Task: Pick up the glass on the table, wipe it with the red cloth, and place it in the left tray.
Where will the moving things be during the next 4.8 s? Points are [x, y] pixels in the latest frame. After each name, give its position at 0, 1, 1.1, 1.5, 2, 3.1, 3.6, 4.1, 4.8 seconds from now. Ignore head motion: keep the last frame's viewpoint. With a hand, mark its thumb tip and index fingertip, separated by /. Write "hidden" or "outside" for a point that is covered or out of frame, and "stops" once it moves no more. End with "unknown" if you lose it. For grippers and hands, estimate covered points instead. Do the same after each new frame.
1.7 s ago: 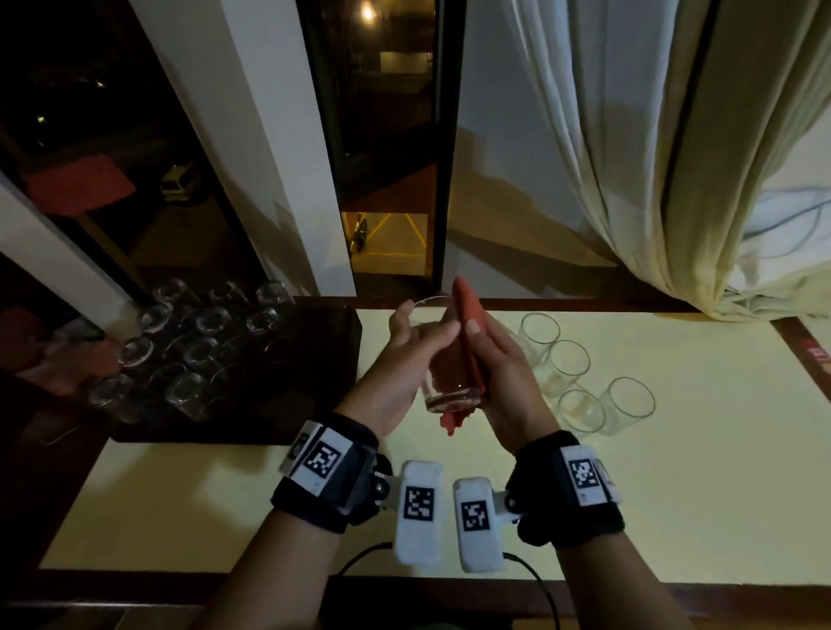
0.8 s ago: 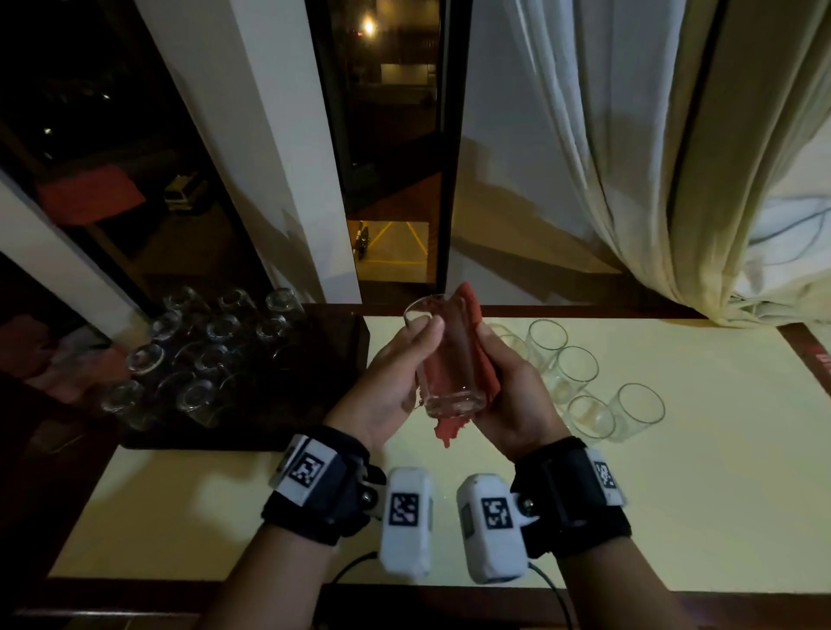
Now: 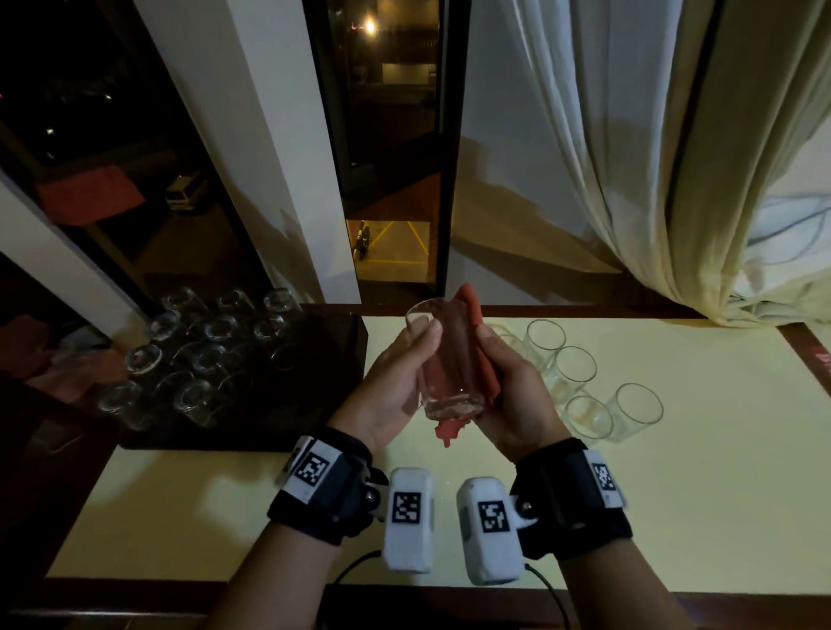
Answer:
clear drinking glass: [444, 359] [449, 361] [453, 355] [463, 356] [472, 352] [460, 348] [457, 339] [463, 333] [456, 342]
red cloth: [474, 353] [471, 345] [477, 344] [486, 345] [494, 343] [480, 334] [483, 330] [485, 324] [479, 330]
left hand: [447, 326]/[449, 320] [449, 324]/[429, 305] [460, 309]/[453, 309] [463, 308]/[460, 313] [458, 317]/[455, 322] [457, 308]/[430, 298] [466, 310]/[465, 301] [449, 308]/[445, 299] [458, 311]/[444, 304]
right hand: [477, 327]/[443, 317] [474, 321]/[455, 308] [480, 319]/[447, 310] [490, 319]/[446, 317] [501, 321]/[463, 315] [485, 314]/[465, 294] [490, 311]/[455, 301] [491, 307]/[459, 295] [482, 313]/[457, 296]

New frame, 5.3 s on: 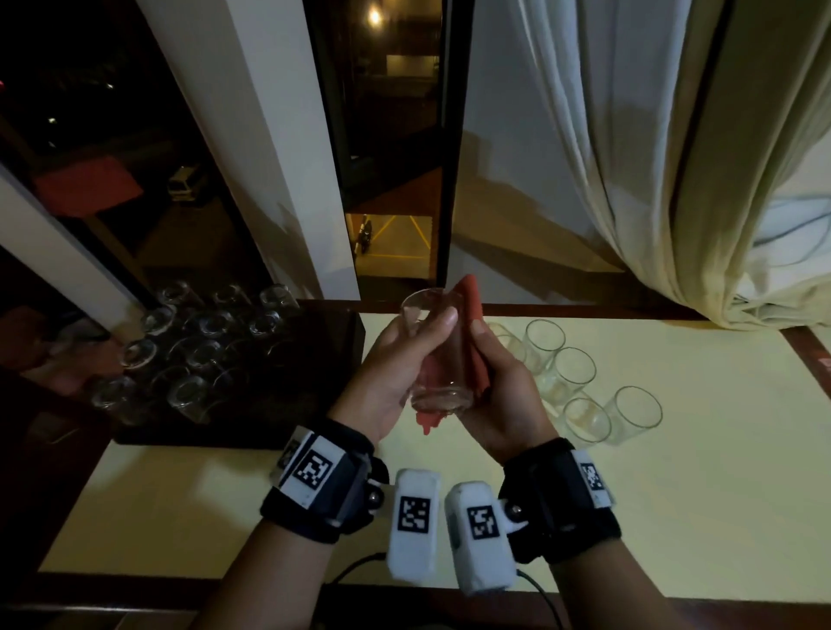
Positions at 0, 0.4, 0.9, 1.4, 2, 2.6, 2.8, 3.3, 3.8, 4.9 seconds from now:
clear drinking glass: [436, 351] [462, 375] [463, 375] [437, 365] [437, 360] [434, 344] [426, 334] [432, 332] [444, 340] [461, 343]
red cloth: [467, 343] [473, 366] [477, 376] [483, 354] [464, 325] [461, 307] [461, 302] [461, 310] [470, 313] [482, 314]
left hand: [451, 317]/[450, 309] [448, 362]/[444, 326] [458, 410]/[442, 314] [464, 391]/[411, 329] [441, 356]/[418, 324] [433, 346]/[408, 305] [438, 341]/[405, 299] [445, 341]/[414, 297] [457, 351]/[427, 303] [482, 382]/[463, 339]
right hand: [468, 322]/[437, 305] [483, 340]/[445, 349] [475, 351]/[449, 366] [494, 329]/[453, 340] [484, 317]/[451, 315] [491, 300]/[440, 311] [491, 296]/[451, 303] [495, 308]/[453, 310] [501, 307]/[453, 316] [455, 335]/[467, 310]

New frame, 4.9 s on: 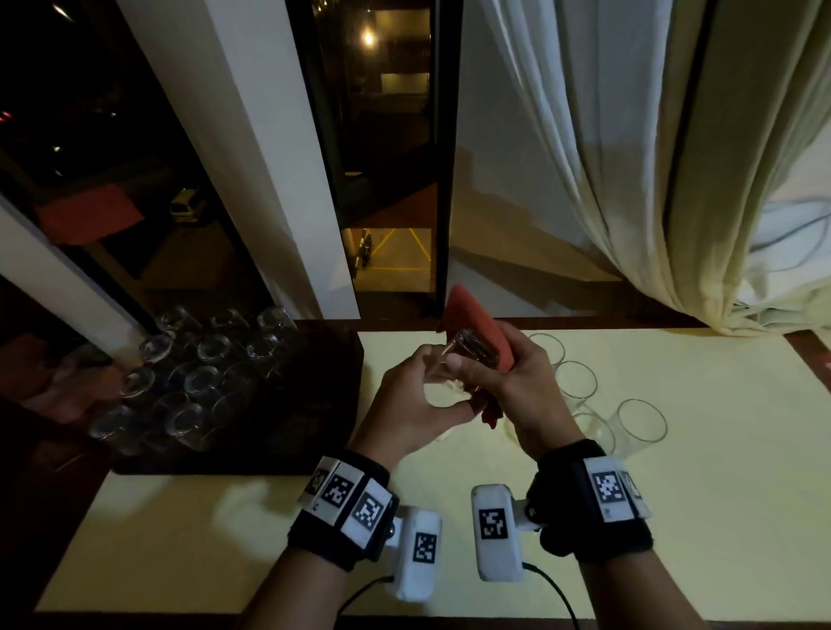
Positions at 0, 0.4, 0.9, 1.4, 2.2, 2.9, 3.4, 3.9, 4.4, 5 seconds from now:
clear drinking glass: [457, 365] [435, 357] [421, 377] [409, 358] [431, 359] [445, 357] [434, 362] [437, 359] [434, 363] [431, 358]
red cloth: [476, 335] [468, 360] [467, 360] [498, 342] [478, 359] [457, 365] [447, 369] [452, 369] [446, 365] [437, 360]
left hand: [480, 404]/[459, 360] [458, 349]/[454, 335] [441, 384]/[408, 319] [417, 370]/[396, 337] [434, 360]/[420, 339] [448, 369]/[435, 353] [443, 393]/[427, 351] [444, 389]/[433, 347] [440, 385]/[429, 352] [442, 388]/[425, 327]
right hand: [449, 358]/[461, 331] [478, 337]/[441, 339] [449, 402]/[447, 350] [533, 327]/[490, 341] [480, 385]/[488, 346] [460, 390]/[456, 357] [453, 395]/[447, 363] [460, 396]/[459, 363] [445, 389]/[451, 361] [439, 374]/[438, 348]

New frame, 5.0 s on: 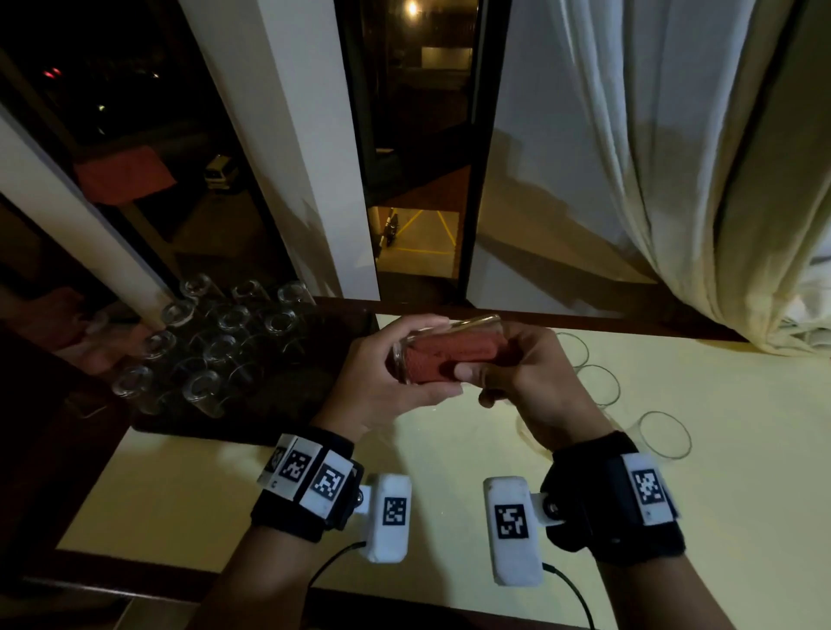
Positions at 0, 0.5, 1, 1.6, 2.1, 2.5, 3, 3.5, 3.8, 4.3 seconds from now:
left hand: [457, 385]/[445, 320] [461, 392]/[443, 320] [465, 387]/[449, 332] [455, 368]/[446, 331] [469, 392]/[454, 329] [461, 384]/[445, 318] [455, 392]/[440, 332] [461, 379]/[448, 331] [463, 388]/[450, 337] [453, 397]/[436, 342]
right hand: [455, 369]/[456, 342] [466, 372]/[463, 335] [467, 380]/[470, 342] [465, 377]/[463, 344] [472, 386]/[466, 350] [468, 368]/[462, 341] [463, 387]/[461, 351] [476, 389]/[470, 348] [469, 382]/[466, 351] [460, 396]/[456, 359]

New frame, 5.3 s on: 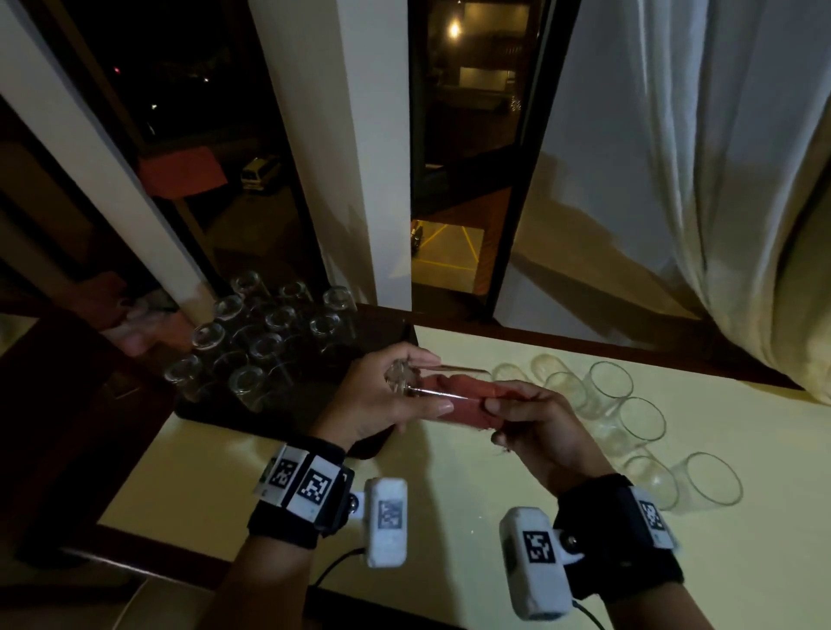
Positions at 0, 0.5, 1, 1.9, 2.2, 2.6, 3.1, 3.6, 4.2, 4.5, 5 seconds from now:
clear drinking glass: [439, 390] [321, 379] [308, 371] [321, 357] stops
red cloth: [465, 399] [496, 376] [478, 367] [487, 404] [560, 414] [719, 468] [751, 511] [684, 463] [503, 407] [460, 420] [494, 426]
clear drinking glass: [567, 394] [567, 394] [567, 394] [567, 394] [567, 394] [567, 394] [570, 394] [535, 433] [454, 436] [420, 419] [442, 427]
left hand: [452, 406]/[438, 365] [345, 407]/[332, 372] [327, 393]/[304, 355] [322, 369]/[301, 341] [382, 390]/[360, 352] [536, 424]/[538, 399] [577, 414]/[559, 370] [540, 425]/[515, 394] [431, 398]/[431, 397] [406, 375]/[418, 374] [431, 380]/[435, 374]
right hand: [484, 415]/[478, 393] [511, 384]/[511, 368] [490, 374]/[493, 361] [508, 417]/[503, 401] [584, 436]/[570, 413] [760, 499]/[722, 452] [799, 537]/[750, 500] [720, 480]/[715, 459] [506, 431]/[525, 394] [449, 445]/[460, 397] [496, 431]/[481, 408]

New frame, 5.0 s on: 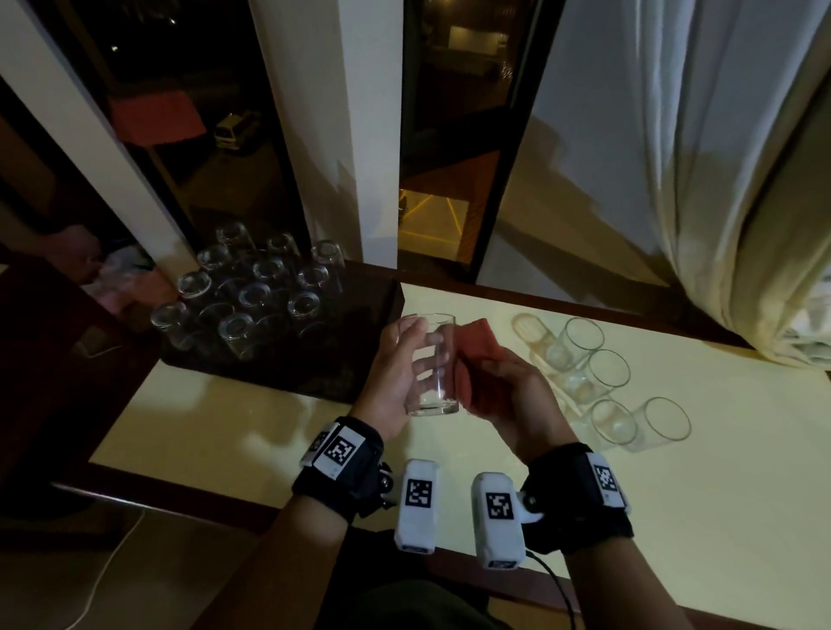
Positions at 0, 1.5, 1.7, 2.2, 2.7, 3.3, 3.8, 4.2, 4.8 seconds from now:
red cloth: [478, 365] [493, 346] [491, 352] [512, 356] [523, 358] [516, 368] [515, 374] [501, 376] [509, 380]
clear drinking glass: [430, 364] [482, 338] [477, 341] [505, 342] [505, 352] [499, 361] [506, 361] [488, 371] [493, 377]
left hand: [421, 321]/[425, 317] [482, 294]/[467, 307] [488, 294]/[469, 299] [511, 311]/[498, 306] [508, 313]/[472, 300] [511, 320]/[490, 313] [517, 326]/[497, 327] [490, 321]/[501, 344] [513, 337]/[494, 350]
right hand: [479, 368]/[466, 351] [510, 315]/[501, 283] [508, 318]/[495, 285] [541, 323]/[511, 300] [537, 325]/[534, 286] [527, 338]/[517, 305] [538, 340]/[520, 304] [519, 343]/[510, 304] [519, 348]/[514, 313]

